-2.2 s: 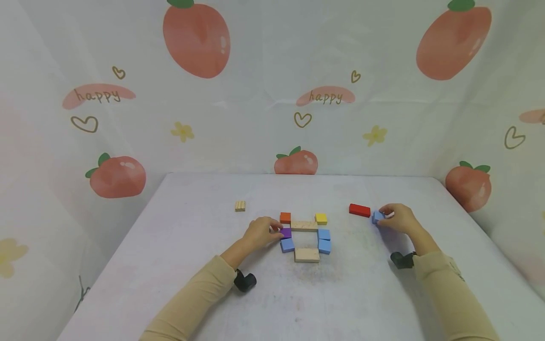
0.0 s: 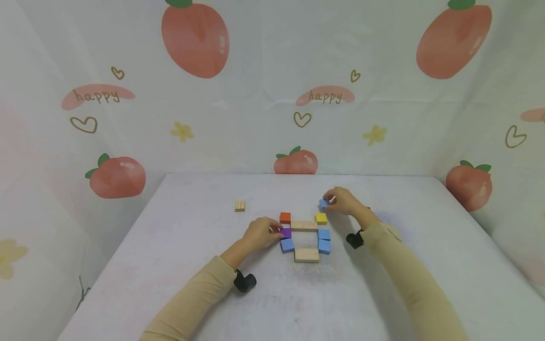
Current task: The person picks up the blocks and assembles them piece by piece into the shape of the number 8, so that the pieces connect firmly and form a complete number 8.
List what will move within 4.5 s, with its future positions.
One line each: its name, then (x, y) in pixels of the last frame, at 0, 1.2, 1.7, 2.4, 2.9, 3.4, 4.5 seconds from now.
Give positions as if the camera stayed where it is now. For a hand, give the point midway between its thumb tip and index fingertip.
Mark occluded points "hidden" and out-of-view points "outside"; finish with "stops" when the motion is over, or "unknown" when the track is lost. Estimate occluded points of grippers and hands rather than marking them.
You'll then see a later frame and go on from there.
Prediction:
left hand: (281, 234) (281, 235) (281, 234) (281, 234) (280, 235) (280, 235) (237, 205)

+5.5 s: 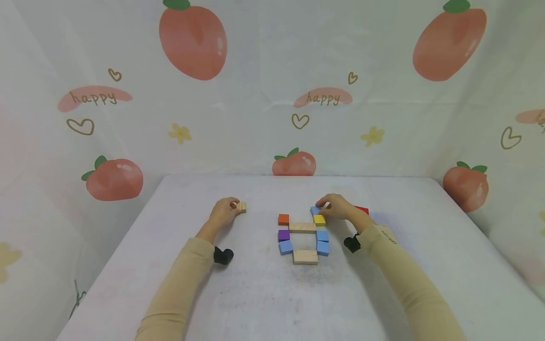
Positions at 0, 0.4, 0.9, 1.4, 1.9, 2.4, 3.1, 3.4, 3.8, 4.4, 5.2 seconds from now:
small striped natural wood block: (241, 207) (253, 206) (270, 206) (278, 206) (281, 208) (283, 209) stops
left hand: (236, 206) (249, 205) (266, 206) (275, 205) (279, 206) stops

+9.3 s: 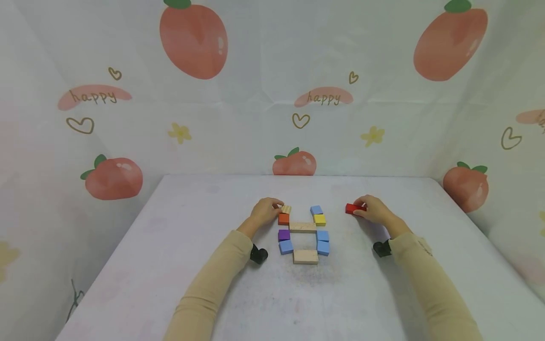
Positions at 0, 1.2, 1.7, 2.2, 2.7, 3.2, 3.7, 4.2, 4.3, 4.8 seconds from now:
long red block: (355, 209) (324, 199) (312, 197) (304, 199) (301, 200) stops
right hand: (353, 210) (322, 199) (308, 199) (300, 200) stops

